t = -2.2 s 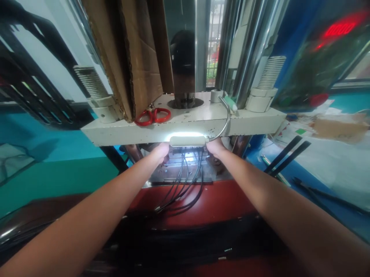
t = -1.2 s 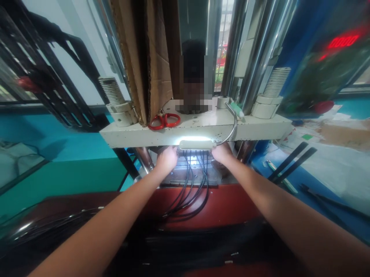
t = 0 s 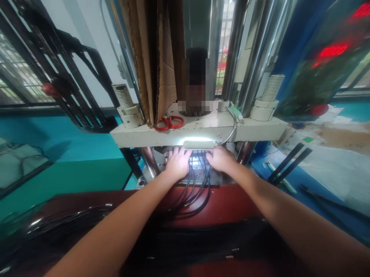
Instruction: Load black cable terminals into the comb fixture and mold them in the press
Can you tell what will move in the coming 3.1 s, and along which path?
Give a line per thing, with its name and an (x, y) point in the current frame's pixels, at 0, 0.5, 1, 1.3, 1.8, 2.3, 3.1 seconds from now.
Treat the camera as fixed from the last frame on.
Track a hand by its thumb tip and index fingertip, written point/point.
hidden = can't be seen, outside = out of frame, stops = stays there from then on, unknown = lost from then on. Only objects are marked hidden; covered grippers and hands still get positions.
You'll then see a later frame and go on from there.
left hand: (186, 161)/(193, 150) (190, 159)/(193, 151) (193, 158)/(197, 150) (194, 159)/(197, 152) (185, 161)/(192, 149) (191, 160)/(194, 150) (187, 164)/(191, 149)
right hand: (208, 153)/(209, 151) (205, 156)/(204, 151) (202, 157)/(203, 153) (202, 155)/(202, 153) (196, 158)/(198, 152) (194, 157)/(197, 152) (203, 157)/(204, 150)

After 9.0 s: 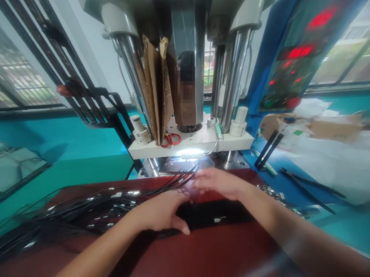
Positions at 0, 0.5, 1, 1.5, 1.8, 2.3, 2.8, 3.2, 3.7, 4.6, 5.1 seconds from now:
bunch of black cables with metal terminals: hidden (200, 202) (201, 197) (199, 191) (200, 196) (200, 195) (200, 193) (200, 194) (200, 194) (202, 194) (213, 204)
left hand: (191, 237)/(194, 207) (190, 203)/(192, 207) (189, 200)/(188, 206) (192, 206)/(187, 203) (191, 205)/(187, 205) (190, 201)/(187, 202) (190, 199)/(188, 200) (190, 198)/(188, 200) (190, 199)/(191, 199) (192, 197)/(196, 195) (208, 215)/(209, 209)
right hand: (196, 187)/(189, 184) (226, 221)/(213, 202) (219, 197)/(216, 199) (216, 192)/(216, 194) (218, 207)/(215, 202) (215, 201)/(218, 202) (215, 192)/(214, 195) (215, 215)/(217, 204) (214, 204)/(215, 204) (218, 202)/(216, 199) (232, 200)/(227, 201)

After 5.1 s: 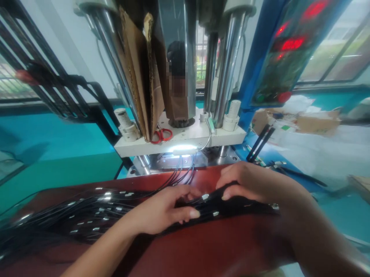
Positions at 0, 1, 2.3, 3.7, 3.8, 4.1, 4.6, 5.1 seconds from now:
bunch of black cables with metal terminals: (206, 200) (201, 186) (211, 188) (207, 183) (209, 186) (211, 181) (204, 195) (204, 201)
left hand: (201, 212)/(202, 205) (200, 199)/(202, 197) (198, 162)/(198, 161) (210, 205)/(212, 197) (214, 208)/(217, 195) (212, 203)/(211, 186) (215, 216)/(218, 212) (213, 194)/(213, 195)
right hand: (225, 194)/(220, 196) (202, 167)/(195, 160) (206, 177)/(203, 182) (214, 154)/(203, 162) (217, 158)/(201, 160) (207, 170)/(200, 166) (210, 157)/(200, 168) (198, 166)/(190, 176)

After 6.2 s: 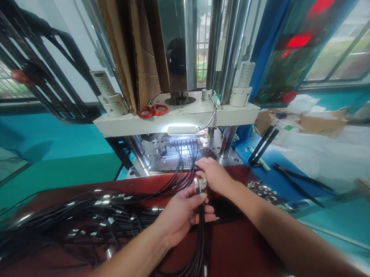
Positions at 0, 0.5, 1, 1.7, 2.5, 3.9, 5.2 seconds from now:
long metal comb fixture bar: (183, 171) (204, 168) (203, 164) (202, 155) (191, 159) (194, 158) (183, 165)
bunch of black cables with metal terminals: (202, 215) (200, 215) (199, 213) (194, 204) (193, 208) (192, 203) (191, 207)
left hand: (206, 194)/(206, 191) (205, 195)/(204, 193) (205, 193)/(203, 193) (206, 182)/(205, 184) (205, 185)/(204, 187) (198, 178)/(198, 178) (203, 183)/(201, 189)
right hand: (199, 168)/(196, 166) (230, 171)/(218, 169) unknown

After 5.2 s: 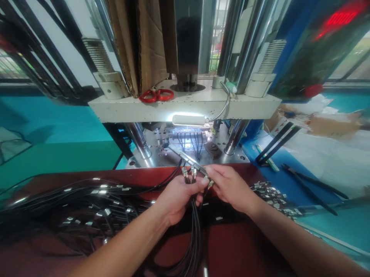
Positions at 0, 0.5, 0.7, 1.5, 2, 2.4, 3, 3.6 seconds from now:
long metal comb fixture bar: (191, 161) (200, 156) stops
left hand: (208, 180)/(206, 187) (202, 177)/(201, 173) (201, 174)/(200, 174) (201, 173)/(200, 173) (204, 180)/(203, 175) (199, 175)/(198, 171) (201, 173)/(203, 176) (202, 175)/(203, 175)
right hand: (207, 168)/(209, 181) (215, 161)/(217, 174) (213, 162)/(214, 174) (213, 162)/(214, 174) (211, 163)/(213, 175) (213, 163)/(216, 175) (212, 164)/(213, 175) (212, 163)/(213, 175)

